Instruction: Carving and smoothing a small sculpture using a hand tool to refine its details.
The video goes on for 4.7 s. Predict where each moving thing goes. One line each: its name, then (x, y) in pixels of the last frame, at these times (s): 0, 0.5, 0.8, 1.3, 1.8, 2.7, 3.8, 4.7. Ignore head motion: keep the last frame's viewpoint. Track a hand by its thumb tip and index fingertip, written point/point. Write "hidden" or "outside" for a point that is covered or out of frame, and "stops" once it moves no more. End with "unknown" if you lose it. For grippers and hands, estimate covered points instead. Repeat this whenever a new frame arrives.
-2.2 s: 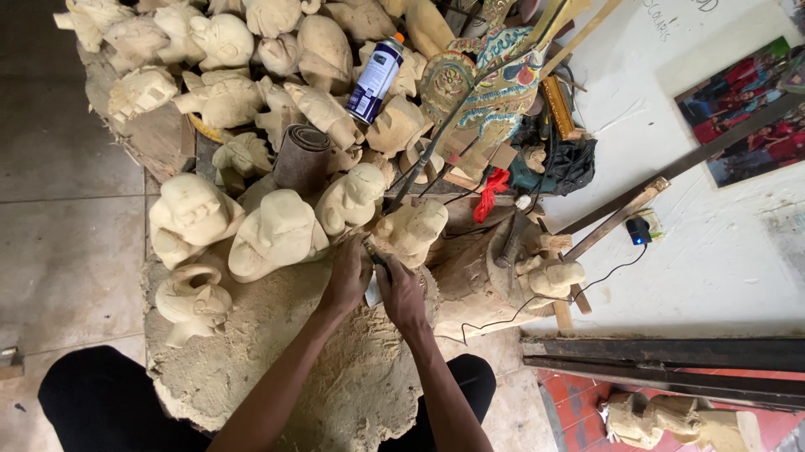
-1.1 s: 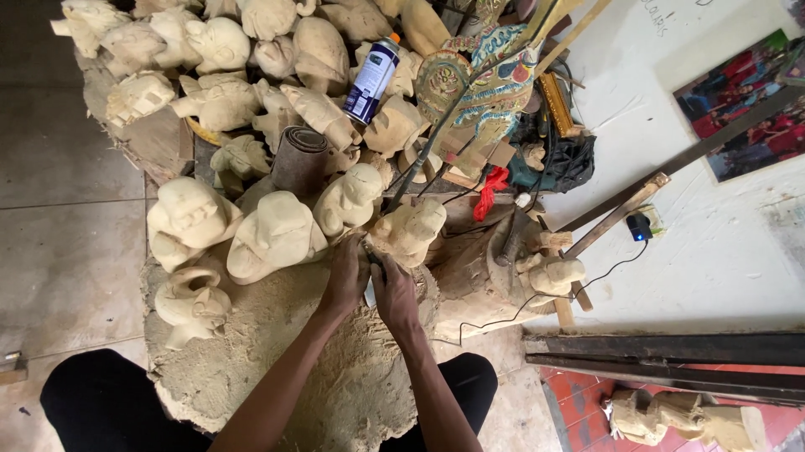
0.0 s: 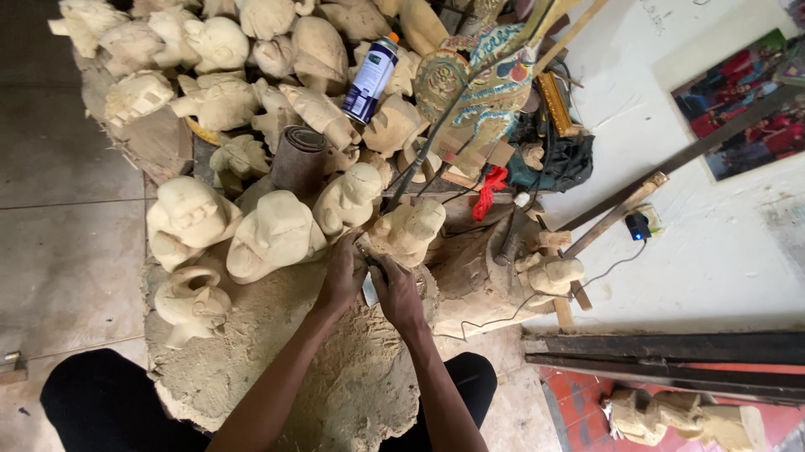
black corded rotary carving tool: (379, 270) (380, 268) (381, 269) (381, 267) (382, 266) (386, 258) (388, 258) (392, 253)
right hand: (366, 271)/(363, 259) (371, 272)/(368, 259) (372, 270)/(370, 257) (372, 268)/(371, 259) (370, 267)/(371, 259) (376, 256)/(374, 244) (375, 262)/(373, 250) (378, 254)/(378, 243)

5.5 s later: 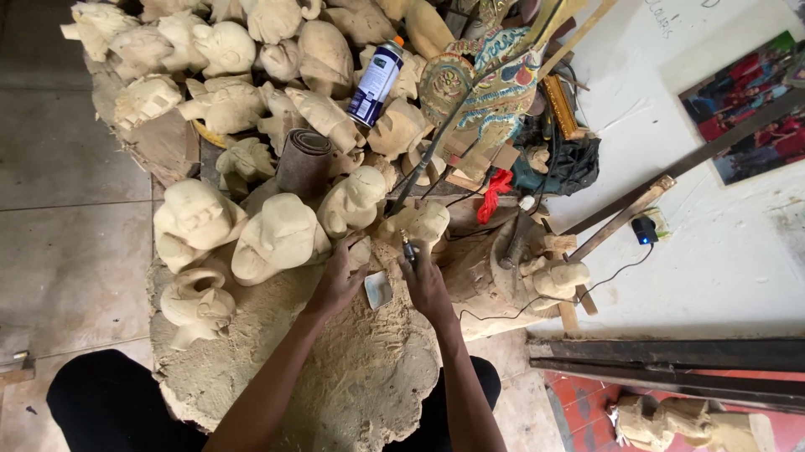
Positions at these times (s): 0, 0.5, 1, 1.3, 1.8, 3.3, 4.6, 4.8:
black corded rotary carving tool: (410, 252) (401, 252) (402, 245) (396, 247) (395, 255) (385, 264) stops
left hand: (366, 266)/(360, 237) (364, 267)/(358, 239) (368, 266)/(362, 238) (373, 264)/(371, 232) stops
right hand: (397, 262)/(402, 247) (392, 265)/(395, 242) (403, 275)/(411, 229) (392, 277)/(404, 229) (388, 262)/(388, 258) (382, 270)/(378, 255) stops

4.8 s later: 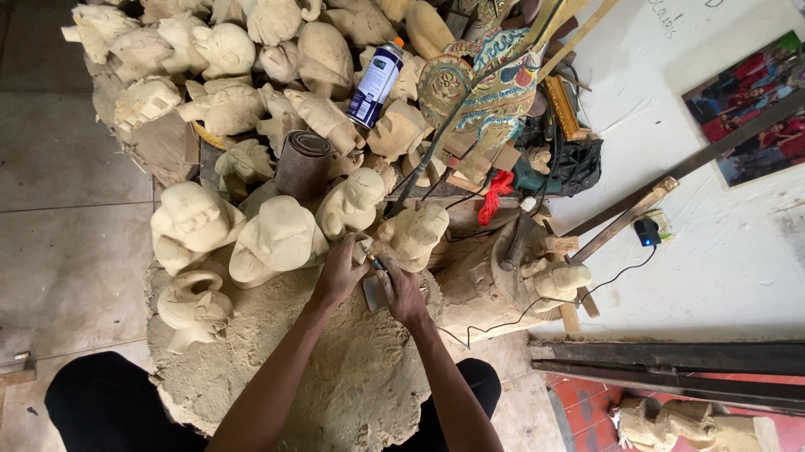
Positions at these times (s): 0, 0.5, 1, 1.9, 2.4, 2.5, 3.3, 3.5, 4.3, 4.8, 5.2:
black corded rotary carving tool: (380, 267) (387, 263) (381, 269) (391, 260) (396, 262) (395, 262) (390, 264) (391, 264) (391, 266) (397, 265) (398, 268)
left hand: (369, 255)/(371, 238) (371, 255)/(371, 240) (368, 259)/(370, 240) (372, 264)/(371, 237) (375, 252)/(370, 231) (374, 252)/(371, 232) (375, 255)/(368, 232) (375, 256)/(370, 233) (375, 258)/(366, 234) (377, 272)/(369, 236) (382, 272)/(369, 241)
right hand: (378, 275)/(372, 260) (383, 267)/(379, 251) (377, 278)/(371, 263) (382, 267)/(379, 251) (389, 266)/(390, 249) (387, 266)/(388, 249) (381, 269)/(384, 260) stops

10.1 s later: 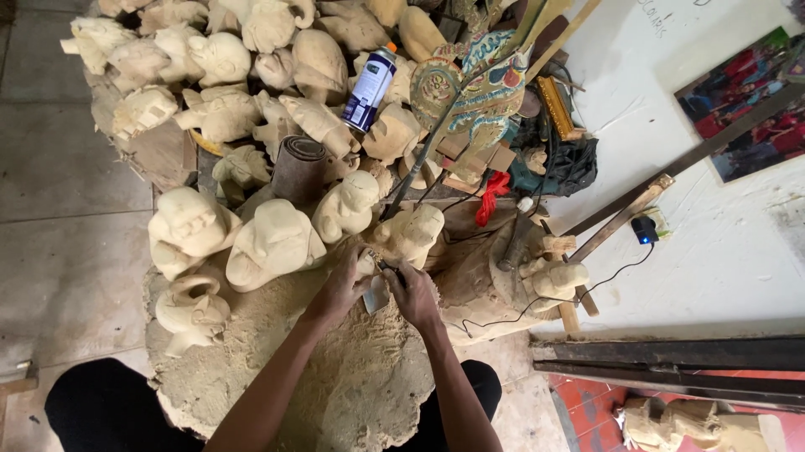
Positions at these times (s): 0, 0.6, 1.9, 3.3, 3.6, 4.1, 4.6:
left hand: (370, 282)/(366, 248) (370, 276)/(364, 242) (379, 269)/(364, 237) stops

